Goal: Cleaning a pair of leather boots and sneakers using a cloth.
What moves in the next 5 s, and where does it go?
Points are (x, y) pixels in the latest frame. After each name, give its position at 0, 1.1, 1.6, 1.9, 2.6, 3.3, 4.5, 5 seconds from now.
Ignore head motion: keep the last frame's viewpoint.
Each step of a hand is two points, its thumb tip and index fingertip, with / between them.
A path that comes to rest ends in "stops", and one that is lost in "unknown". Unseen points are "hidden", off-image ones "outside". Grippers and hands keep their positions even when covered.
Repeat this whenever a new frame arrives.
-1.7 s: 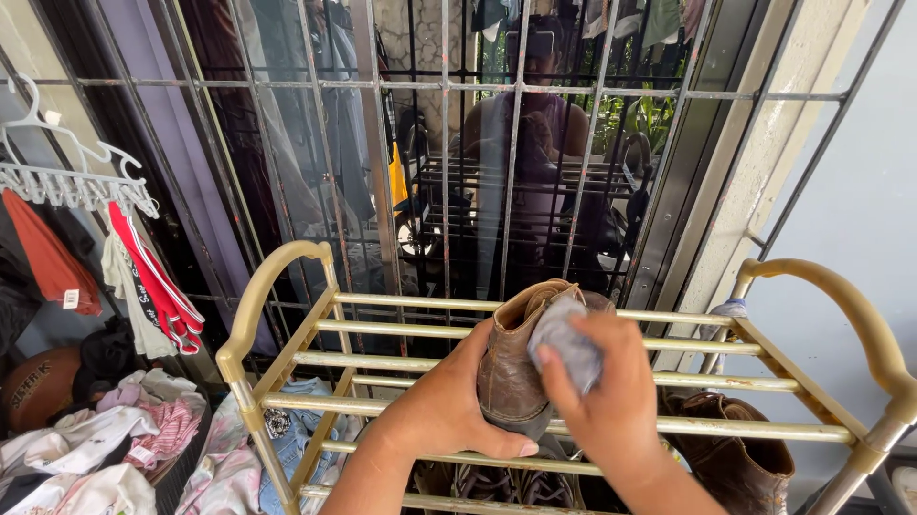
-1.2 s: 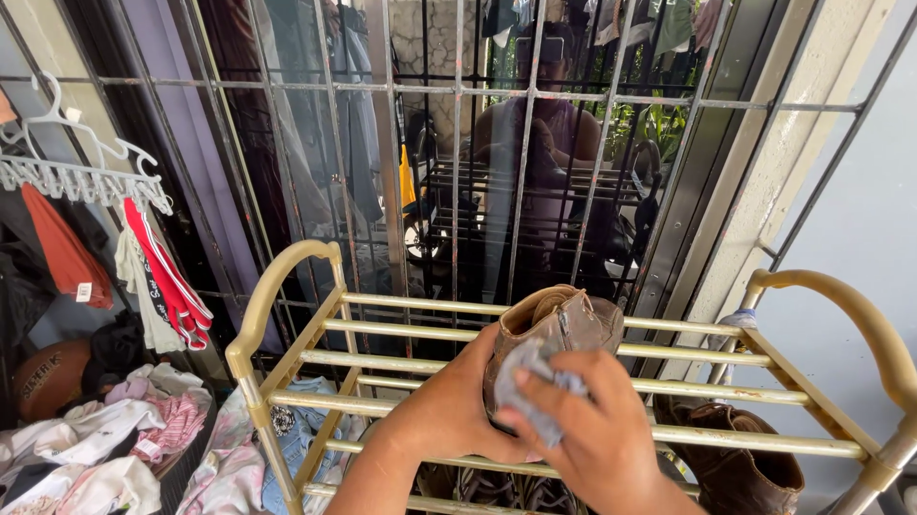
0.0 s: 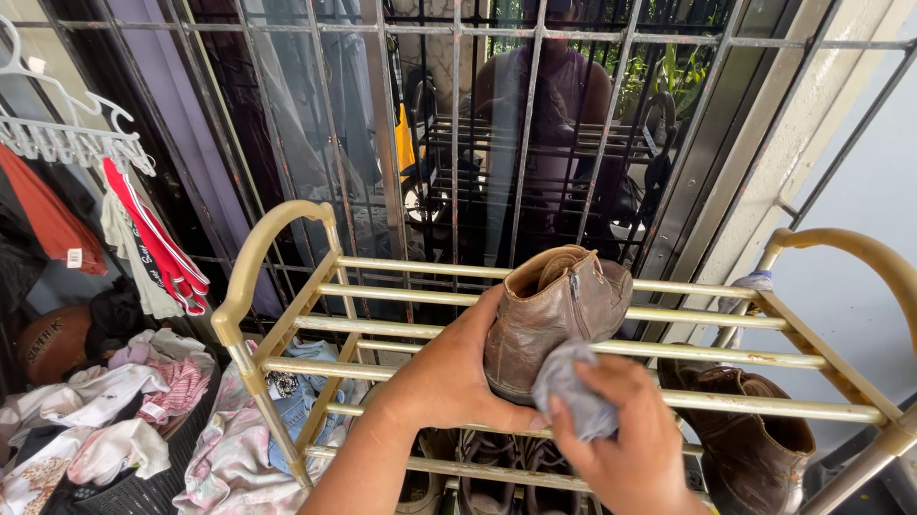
brown leather ankle boot: (552, 318) (537, 304) (526, 294) (532, 297) (524, 297) (527, 311) (537, 314) (537, 311)
grey cleaning cloth: (573, 386) (570, 377) (588, 346) (535, 383) (556, 385) (554, 400) (570, 422) (558, 429)
left hand: (540, 431)/(516, 282) (497, 334)/(487, 280) (475, 317)/(471, 264) (484, 329)/(481, 272) (510, 336)/(484, 272) (523, 339)/(482, 257) (539, 386)/(504, 271) (541, 385)/(508, 273)
right hand: (561, 391)/(594, 357) (553, 391)/(571, 366) (563, 355)/(588, 341) (515, 405)/(533, 373) (545, 381)/(574, 363) (534, 411)/(565, 389) (548, 440)/(576, 413) (537, 433)/(567, 413)

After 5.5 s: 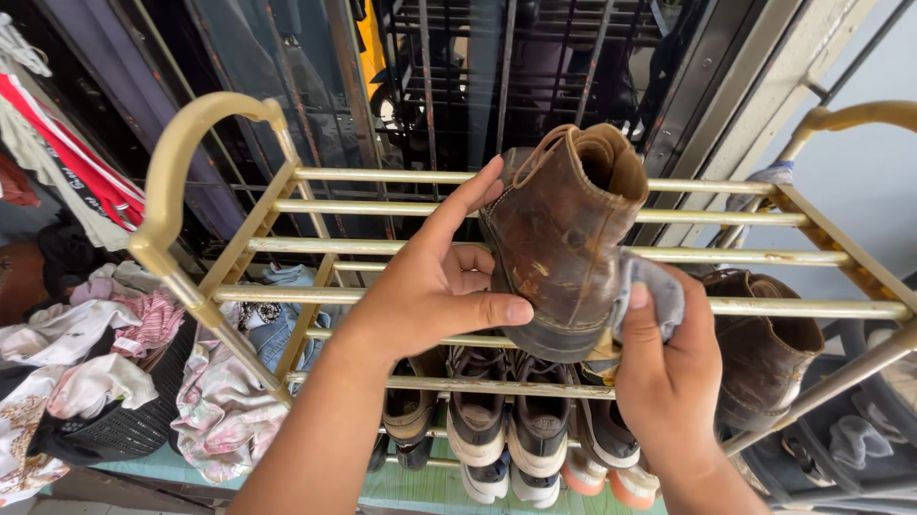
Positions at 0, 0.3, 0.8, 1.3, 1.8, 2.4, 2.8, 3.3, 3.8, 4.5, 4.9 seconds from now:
brown leather ankle boot: (563, 236) (597, 217) (610, 197) (528, 186) (498, 146) (497, 158) (504, 161) (523, 194) (527, 200) stops
grey cleaning cloth: (648, 296) (690, 283) (717, 286) (681, 298) (654, 192) (619, 216) (615, 239) (659, 251) (696, 245) (699, 247) (654, 268)
left hand: (522, 310)/(493, 161) (535, 262)/(468, 179) (565, 239)/(551, 203) (423, 197)/(457, 174) (423, 165)/(448, 151) (432, 177)/(450, 159) (418, 173)/(443, 160) (444, 206)/(471, 187) (446, 216)/(472, 194) (438, 207)/(461, 193) (430, 206)/(451, 189)
right hand: (626, 290)/(637, 276) (587, 323)/(681, 219) (629, 310)/(684, 228) (642, 305)/(686, 262) (632, 198)/(667, 167) (594, 235)/(619, 197) (587, 260)/(609, 217) (625, 280)/(668, 248) (668, 256)/(709, 223) (674, 246)/(709, 221) (638, 270)/(684, 244)

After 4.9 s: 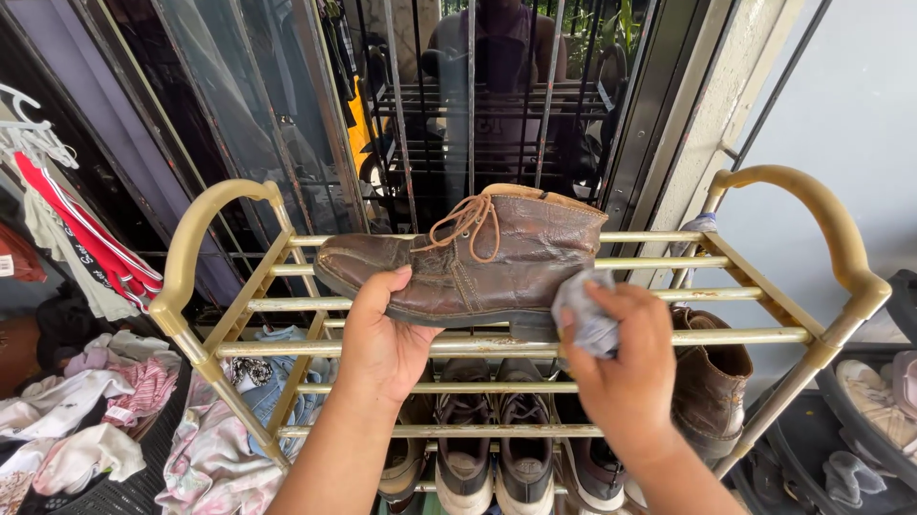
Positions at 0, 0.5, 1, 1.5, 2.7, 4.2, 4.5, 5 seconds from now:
brown leather ankle boot: (480, 265) (475, 267) (476, 265) (476, 267) (488, 261) (482, 257) (483, 256) (507, 269)
grey cleaning cloth: (586, 312) (525, 334) (533, 334) (590, 332) (600, 286) (567, 306) (480, 344) (538, 327)
left hand: (400, 269)/(419, 254) (400, 278)/(421, 264) (403, 279)/(425, 262) (401, 279)/(422, 261) (417, 287)/(423, 271) (415, 283)/(421, 269) (416, 284)/(419, 269) (461, 339)/(398, 264)
right hand: (574, 314)/(606, 291) (520, 365)/(527, 317) (526, 355)/(543, 308) (572, 348)/(592, 308) (600, 306)/(616, 267) (557, 333)/(565, 290) (474, 382)/(474, 326) (533, 343)/(547, 293)

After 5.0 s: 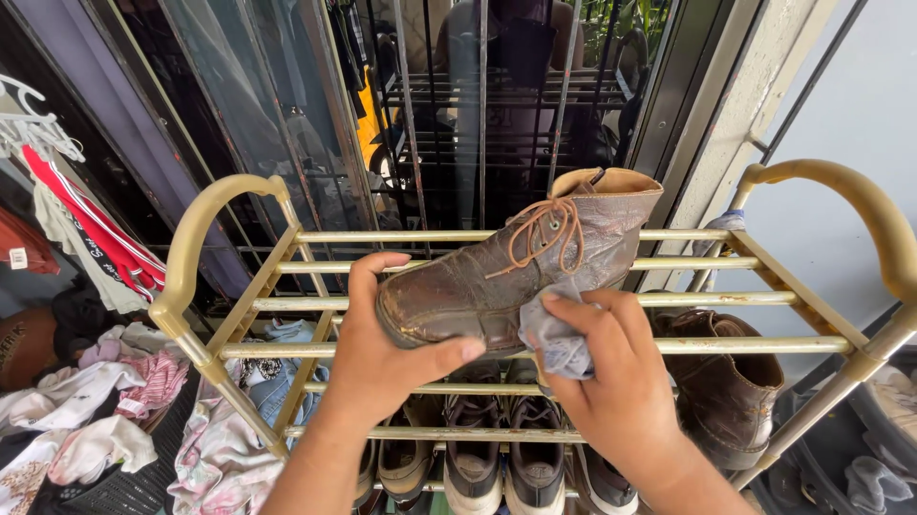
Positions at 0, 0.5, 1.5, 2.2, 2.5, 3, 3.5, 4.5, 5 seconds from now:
brown leather ankle boot: (523, 267) (524, 274) (500, 284) (505, 290) (507, 292) (521, 290) (518, 291) (525, 283) (517, 294)
grey cleaning cloth: (556, 330) (496, 381) (477, 394) (535, 363) (512, 379) (544, 373) (510, 388) (475, 378) (540, 371)
left hand: (473, 343)/(408, 261) (462, 398)/(456, 297) (429, 401)/(434, 308) (437, 404)/(434, 305) (442, 406)/(437, 311) (426, 380)/(449, 312) (423, 375)/(445, 317) (420, 382)/(447, 317) (427, 376)/(446, 324)
right hand: (550, 347)/(566, 295) (493, 415)/(499, 353) (474, 427)/(474, 375) (545, 376)/(550, 332) (493, 408)/(499, 361) (527, 401)/(533, 356) (492, 419)/(496, 372) (463, 408)/(467, 356) (546, 389)/(550, 343)

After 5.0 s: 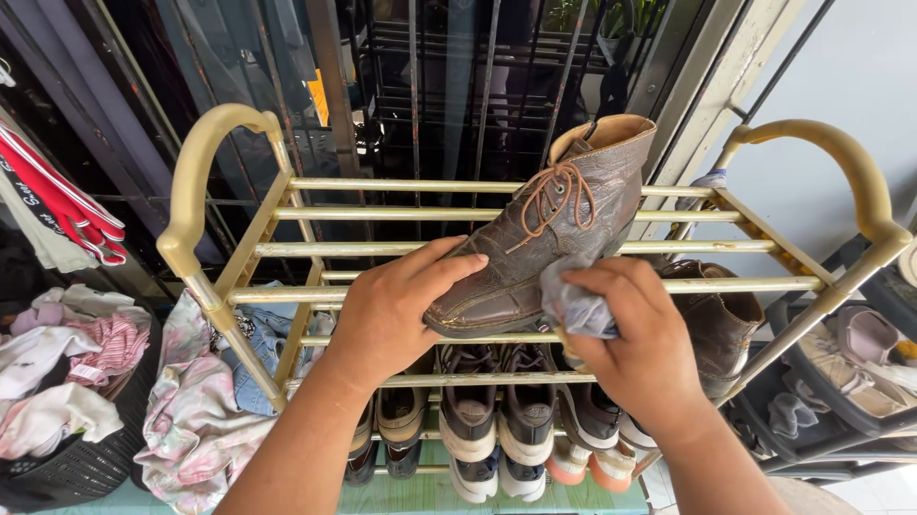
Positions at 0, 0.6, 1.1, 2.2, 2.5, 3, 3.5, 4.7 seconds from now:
brown leather ankle boot: (552, 229) (551, 227) (532, 233) (538, 230) (540, 242) (543, 243) (540, 242) (491, 240)
grey cleaning cloth: (576, 300) (519, 338) (559, 341) (557, 376) (615, 317) (622, 312) (631, 317) (560, 361)
left hand: (456, 312)/(482, 258) (458, 308)/(477, 254) (487, 328)/(484, 265) (520, 325)/(544, 284) (544, 334)/(519, 297) (542, 339)/(530, 302) (457, 293)/(445, 229) (425, 234)/(500, 236)
right hand: (580, 318)/(588, 273) (509, 359)/(514, 323) (538, 350)/(565, 317) (525, 397)/(549, 355) (595, 312)/(608, 293) (610, 296)/(608, 283) (580, 313)/(571, 287) (544, 368)/(570, 323)

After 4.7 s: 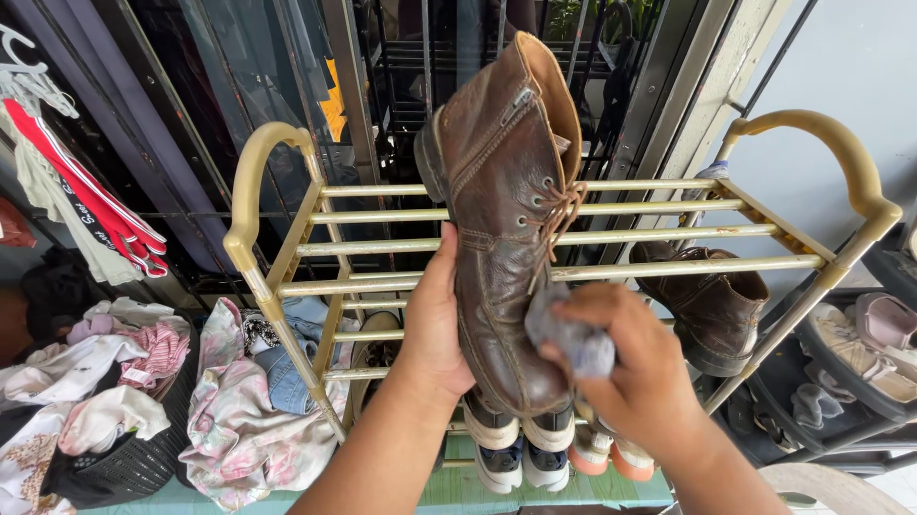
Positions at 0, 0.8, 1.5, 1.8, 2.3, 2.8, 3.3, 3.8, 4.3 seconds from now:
brown leather ankle boot: (504, 229) (474, 194) (442, 233) (440, 239) (441, 229) (426, 199) (494, 259) (518, 268) (515, 244)
grey cleaning cloth: (570, 332) (531, 389) (616, 337) (578, 372) (587, 360) (585, 360) (567, 297) (551, 303) (543, 339)
left hand: (446, 226)/(512, 226) (425, 216)/(459, 184) (387, 240)/(447, 212) (387, 249)/(446, 221) (391, 249)/(449, 215) (381, 258)/(431, 208) (446, 259)/(504, 249) (471, 261)/(531, 266) (456, 252)/(499, 236)
right hand: (556, 340)/(577, 297) (551, 435)/(503, 377) (588, 337)/(602, 317) (550, 382)/(572, 344) (557, 379)/(583, 330) (573, 378)/(585, 320) (570, 331)/(570, 276) (571, 312)/(567, 270) (550, 349)/(552, 300)

